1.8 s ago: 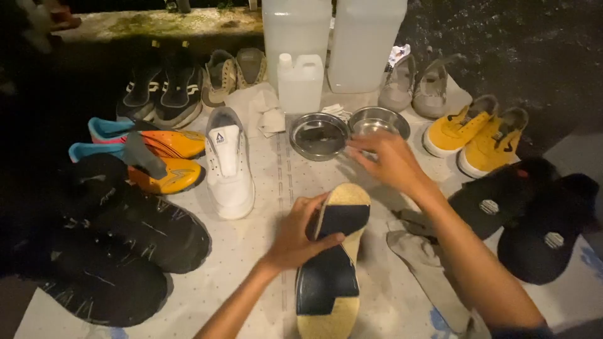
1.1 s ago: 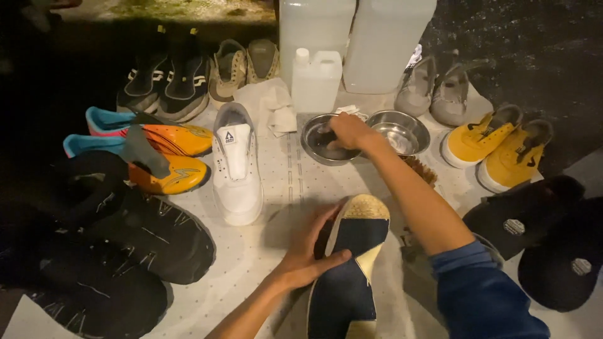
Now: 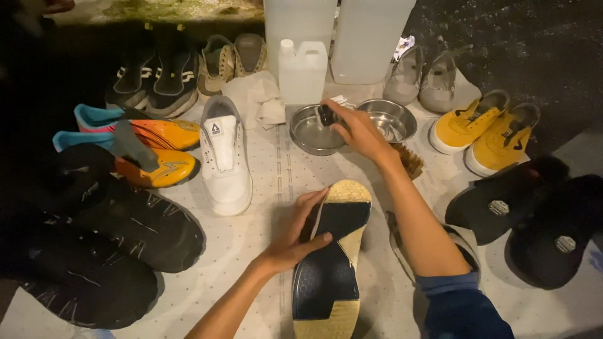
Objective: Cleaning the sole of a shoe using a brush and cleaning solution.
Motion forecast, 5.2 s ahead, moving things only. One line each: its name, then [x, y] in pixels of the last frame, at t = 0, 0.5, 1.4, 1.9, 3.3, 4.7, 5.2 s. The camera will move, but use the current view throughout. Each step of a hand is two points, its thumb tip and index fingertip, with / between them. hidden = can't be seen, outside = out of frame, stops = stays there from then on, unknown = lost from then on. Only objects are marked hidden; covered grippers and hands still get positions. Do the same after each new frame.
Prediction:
black scrubbing brush: [330, 116] [326, 119] [325, 119] [324, 121] [324, 115] [315, 117] [314, 119]
white sneaker with navy and tan sole: [331, 260] [329, 259] [315, 258] [310, 257] [319, 259] [337, 258] [337, 258]
left hand: [332, 237]/[329, 192] [329, 233]/[326, 189] [326, 231]/[308, 190] [314, 216]/[298, 180] [316, 226]/[324, 218] [316, 260]/[298, 297] unknown
right hand: [332, 126]/[324, 102] [329, 128]/[319, 103] [326, 131]/[316, 107] [327, 131]/[317, 106] [327, 126]/[321, 104] [337, 128]/[318, 102] [320, 130]/[316, 106]

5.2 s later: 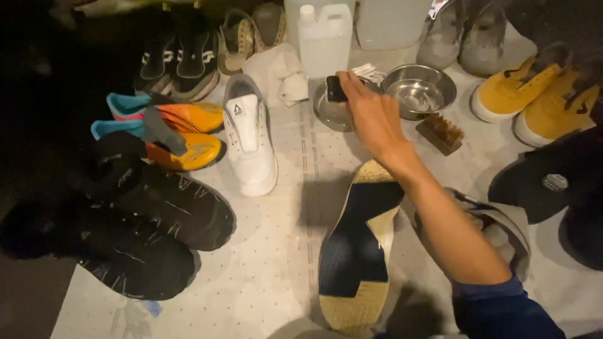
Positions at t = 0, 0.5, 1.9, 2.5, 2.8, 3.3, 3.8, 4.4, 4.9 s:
black scrubbing brush: [338, 89] [345, 84] [343, 39] [335, 76] [336, 79] [376, 54] [414, 84] [419, 81] [428, 70]
white sneaker with navy and tan sole: [358, 247] [358, 247] [342, 248] [345, 248] [343, 249] [341, 245] [343, 241] [342, 240] [349, 236]
right hand: [345, 101]/[340, 74] [351, 98]/[347, 74] [355, 49]/[341, 33] [337, 83]/[333, 75] [339, 87]/[334, 77] [372, 63]/[371, 41] [411, 91]/[410, 77] [410, 90]/[411, 73] [422, 81]/[435, 55]

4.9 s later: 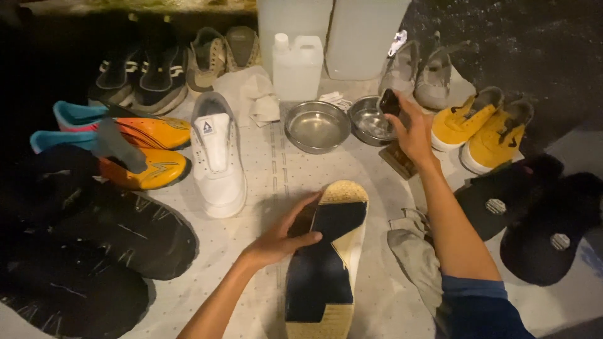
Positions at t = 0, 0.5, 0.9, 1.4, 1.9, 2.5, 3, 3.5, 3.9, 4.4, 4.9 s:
left hand: [326, 237]/[319, 192] [326, 237]/[321, 194] [327, 238]/[323, 194] [328, 237]/[322, 195] [327, 239]/[322, 195] [327, 243]/[314, 184] [328, 242]/[319, 199] [327, 243]/[310, 192] [326, 242]/[307, 193] [328, 242]/[311, 199] [328, 243]/[317, 207]

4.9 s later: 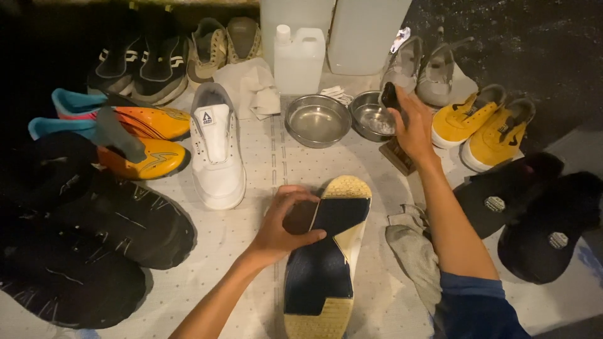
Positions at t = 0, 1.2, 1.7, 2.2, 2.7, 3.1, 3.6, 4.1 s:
left hand: [326, 236]/[316, 201] [329, 237]/[310, 193] [326, 233]/[309, 186] [329, 235]/[316, 196] [330, 235]/[314, 193] [328, 237]/[311, 190] [328, 235]/[304, 186] [327, 232]/[318, 204]

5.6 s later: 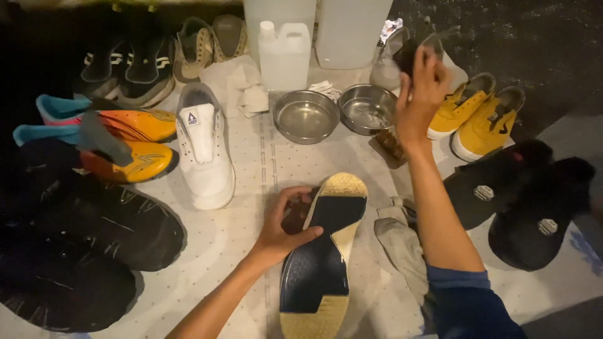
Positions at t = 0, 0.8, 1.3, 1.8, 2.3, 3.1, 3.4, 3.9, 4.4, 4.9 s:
black scrubbing brush: [407, 59] [389, 61] [370, 80] [333, 126] [325, 174] [337, 171] [348, 167] [329, 173] [344, 169] [344, 173]
white sneaker with navy and tan sole: [320, 254] [321, 256] [321, 254] [317, 251] [324, 252] [331, 253] [332, 252] stops
left hand: [319, 228]/[311, 194] [321, 228]/[316, 187] [320, 228]/[316, 187] [319, 227]/[305, 182] [313, 217]/[304, 190] [325, 224]/[312, 187] [325, 224]/[316, 189] [325, 224]/[321, 196] [321, 225]/[313, 195] [325, 225]/[315, 195]
right hand: [407, 70]/[422, 47] [386, 72]/[398, 37] [375, 90]/[372, 71] [346, 139]/[327, 111] [335, 192]/[316, 167] [327, 186]/[337, 149] [339, 180]/[344, 153] [323, 190]/[325, 162] [331, 184]/[343, 157] [328, 181]/[344, 157]

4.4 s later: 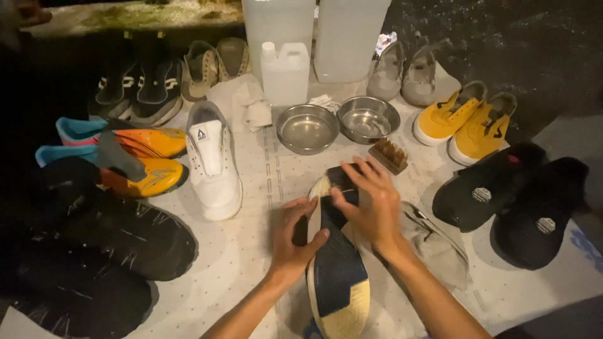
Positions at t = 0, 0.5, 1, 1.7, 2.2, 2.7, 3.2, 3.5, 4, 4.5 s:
black scrubbing brush: [345, 176] [345, 179] [338, 181] [343, 179] [346, 172] [343, 169] [327, 179] [328, 177] [341, 167] [342, 163]
right hand: [334, 191]/[344, 164] [331, 188]/[344, 164] [324, 194]/[338, 168] [326, 193]/[342, 168] [334, 187]/[348, 161] [331, 179]/[338, 157] [316, 196]/[322, 170] [316, 192]/[325, 166] [330, 178]/[338, 157] [331, 174]/[337, 154]

